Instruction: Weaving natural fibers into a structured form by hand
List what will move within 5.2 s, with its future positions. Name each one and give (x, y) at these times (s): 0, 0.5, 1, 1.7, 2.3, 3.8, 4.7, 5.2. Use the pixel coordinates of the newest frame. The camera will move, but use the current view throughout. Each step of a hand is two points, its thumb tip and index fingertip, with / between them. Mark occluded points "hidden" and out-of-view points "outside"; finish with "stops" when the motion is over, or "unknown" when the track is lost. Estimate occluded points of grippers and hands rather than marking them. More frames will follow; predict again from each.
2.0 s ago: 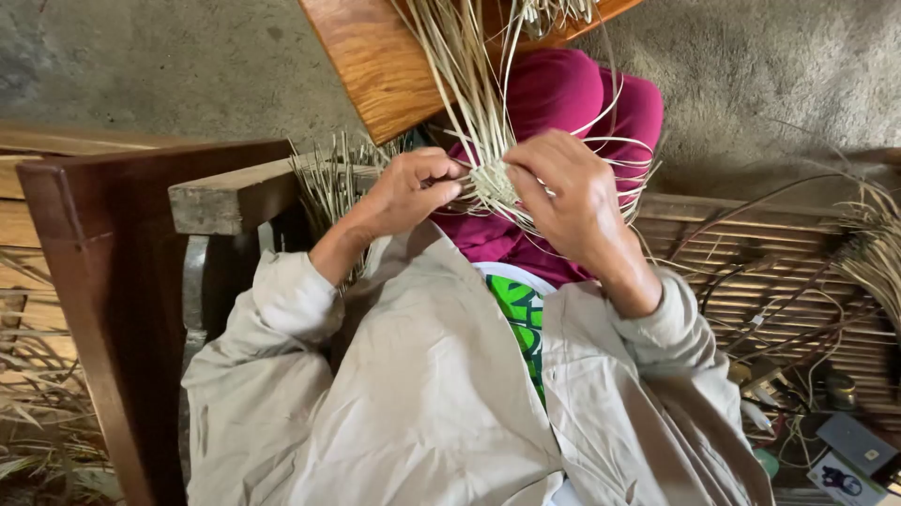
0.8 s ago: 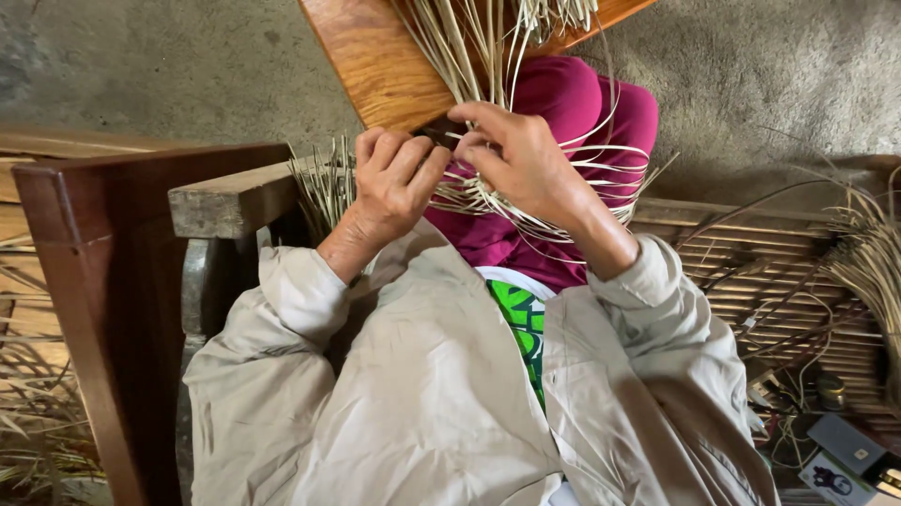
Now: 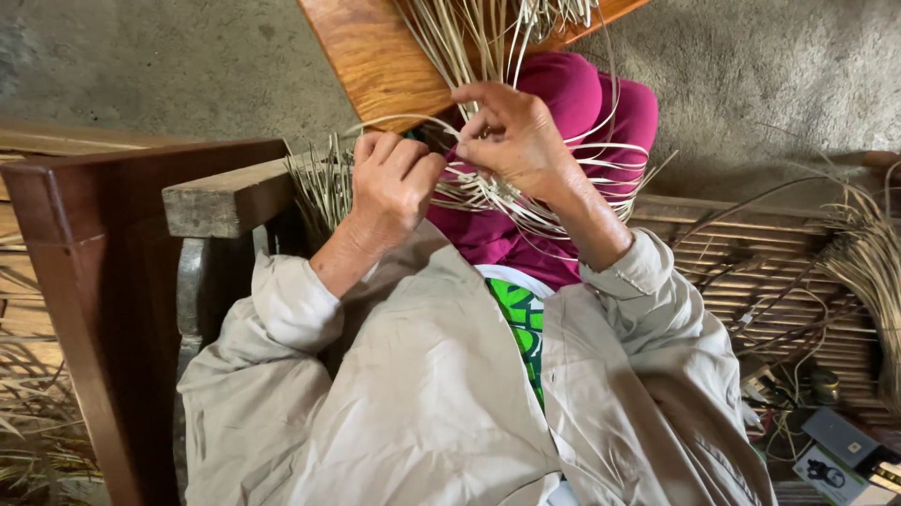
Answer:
woven fiber piece with long loose ends: (481, 187) (485, 188) (485, 180) (500, 185) (502, 195) (524, 144) stops
left hand: (436, 150)/(437, 160) (468, 176)/(465, 169) (461, 175)/(467, 173) (475, 181)/(468, 183) (482, 246)/(476, 255) (517, 158)/(501, 146) (516, 154)/(502, 134) (526, 153)/(504, 158)
right hand: (456, 150)/(449, 100) (468, 153)/(458, 100) (498, 184)/(498, 144) (674, 229)/(718, 179) (511, 235)/(527, 230) (543, 167)/(539, 165) (561, 92)/(568, 95) (683, 34)/(667, 27)

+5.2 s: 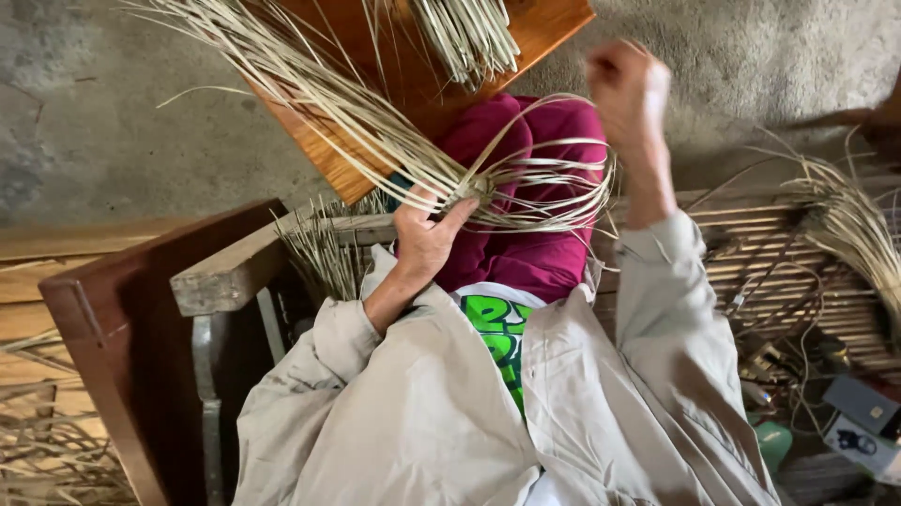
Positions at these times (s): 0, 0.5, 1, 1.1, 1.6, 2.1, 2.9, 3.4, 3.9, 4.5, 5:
single pale fiber strip: hidden hidden hidden hidden hidden hidden (483, 93) (459, 142) (466, 164) (380, 125) (530, 164)
left hand: (475, 200)/(456, 207) (456, 199)/(441, 189) (395, 199)/(403, 211) (394, 198)/(406, 204) (392, 199)/(406, 205) (389, 201)/(404, 207) (452, 162)/(455, 165) (436, 150)/(438, 155) (439, 156)/(432, 166) (189, 109)/(195, 113) (494, 222)/(492, 174)
right hand: (600, 69)/(586, 65) (516, 40)/(508, 40) (476, 42)/(463, 42) (466, 48)/(450, 54) (462, 42)/(475, 52) (448, 56)/(449, 53) (496, 60)/(503, 65) (475, 163)/(483, 157) (478, 179)/(478, 172) (586, 153)/(583, 151) (525, 193)/(525, 187)

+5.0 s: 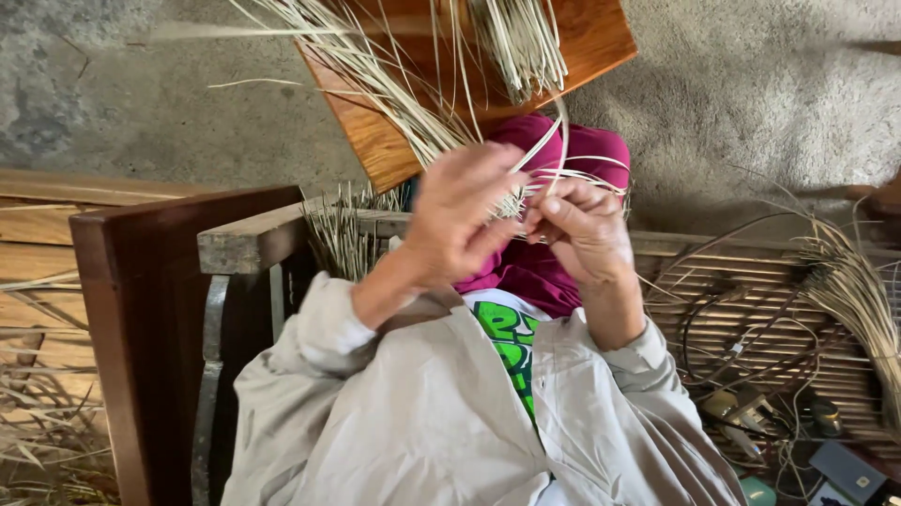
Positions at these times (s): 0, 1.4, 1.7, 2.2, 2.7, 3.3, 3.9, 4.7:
woven fiber piece with long loose ends: (507, 201) (507, 201) (505, 196) (506, 198) (501, 198) (492, 205) (485, 207) (485, 208)
single pale fiber strip: (556, 176) (530, 178) (612, 164) (653, 176) (659, 134) (657, 122) hidden hidden
left hand: (518, 222)/(522, 176) (465, 207)/(458, 208) (466, 203)/(466, 204) (472, 206)/(468, 207) (469, 202)/(467, 207) (465, 206)/(463, 215) (467, 206)/(465, 204) (466, 204)/(473, 205)
right hand: (547, 204)/(548, 197) (581, 156)/(581, 169) (538, 202)/(535, 203) (479, 250)/(474, 212) (504, 250)/(532, 202) (498, 257)/(492, 200) (466, 177)/(474, 188) (473, 191)/(471, 195)

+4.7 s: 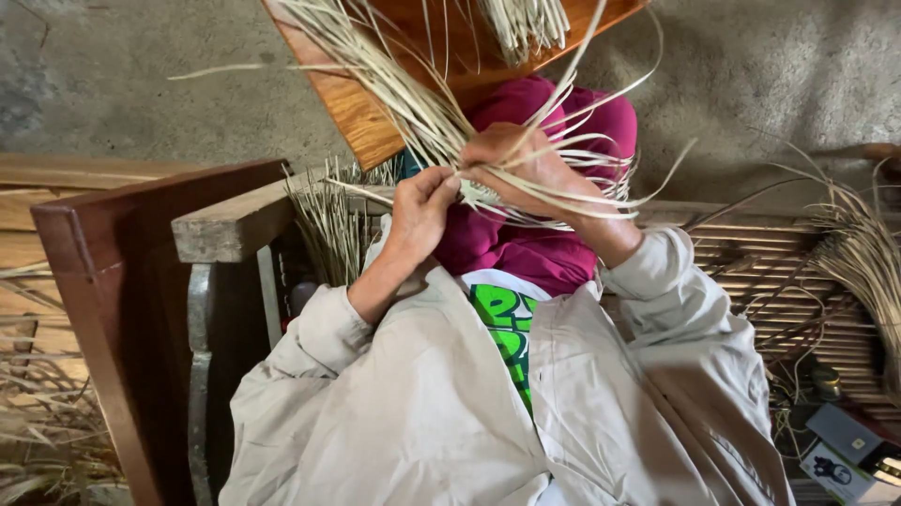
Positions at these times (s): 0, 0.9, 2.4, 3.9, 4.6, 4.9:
left hand: (457, 180)/(465, 181) (464, 190)/(462, 190) (463, 174)/(466, 183) (467, 176)/(471, 184) (476, 177)/(471, 186) (472, 170)/(440, 195)
right hand: (463, 167)/(462, 172) (457, 176)/(456, 158) (474, 178)/(469, 181) (478, 177)/(476, 190) (472, 207)/(475, 193) (681, 162)/(682, 158)

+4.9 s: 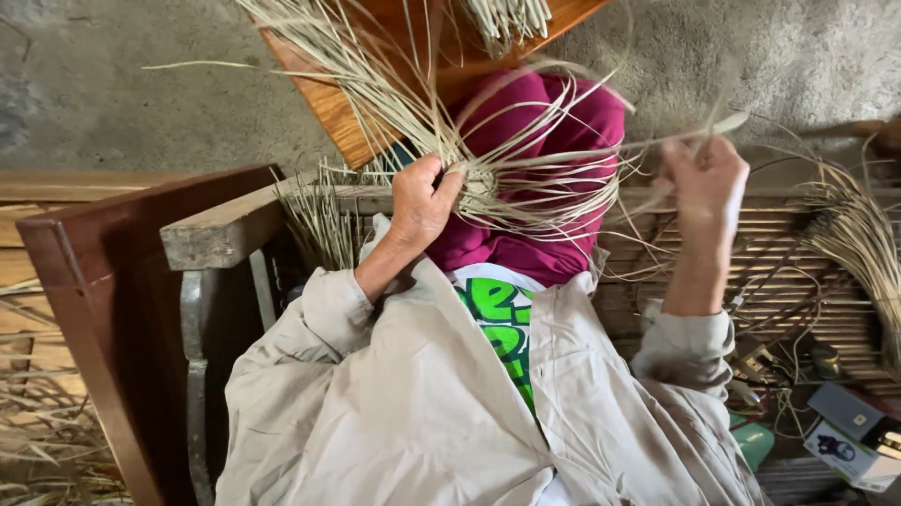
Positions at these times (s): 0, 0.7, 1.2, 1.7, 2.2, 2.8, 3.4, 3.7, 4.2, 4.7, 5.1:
single pale fiber strip: hidden hidden hidden hidden (414, 20) (404, 5) (361, 102) (496, 124) (504, 142) (466, 105) (456, 98)
left hand: (459, 164)/(428, 190) (321, 54)/(339, 58) (480, 30)/(460, 44) (431, 78)/(413, 65) (439, 81)/(417, 83) (449, 70)/(441, 72) (434, 190)/(425, 191) (424, 181)/(425, 190) (364, 214)/(363, 216) (457, 154)/(454, 145) (450, 156)/(456, 139)
right hand: (668, 147)/(668, 143) (491, 214)/(507, 230) (489, 215)/(502, 223) (486, 216)/(503, 226) (485, 218)/(500, 226) (494, 227)/(505, 198) (632, 103)/(633, 107) (608, 105)/(588, 101) (663, 70)/(659, 72) (461, 161)/(455, 127) (471, 177)/(465, 166)

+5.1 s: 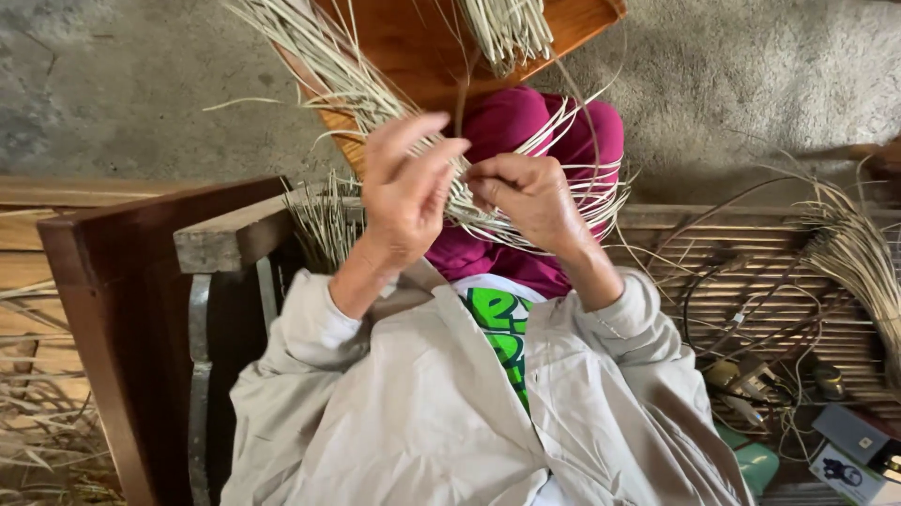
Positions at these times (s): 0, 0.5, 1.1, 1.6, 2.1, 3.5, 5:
single pale fiber strip: (462, 110) (479, 179) hidden hidden hidden hidden hidden
left hand: (456, 163)/(461, 147) (437, 201)/(417, 205) (447, 199)/(446, 196) (446, 200)/(446, 198) (440, 203)/(444, 205) (442, 194)/(448, 195) (449, 195)/(449, 206)
right hand: (476, 185)/(469, 174) (542, 158)/(533, 149) (469, 235)/(456, 206) (460, 252)/(458, 206) (478, 218)/(471, 168) (445, 197)/(447, 194) (470, 176)/(470, 187)

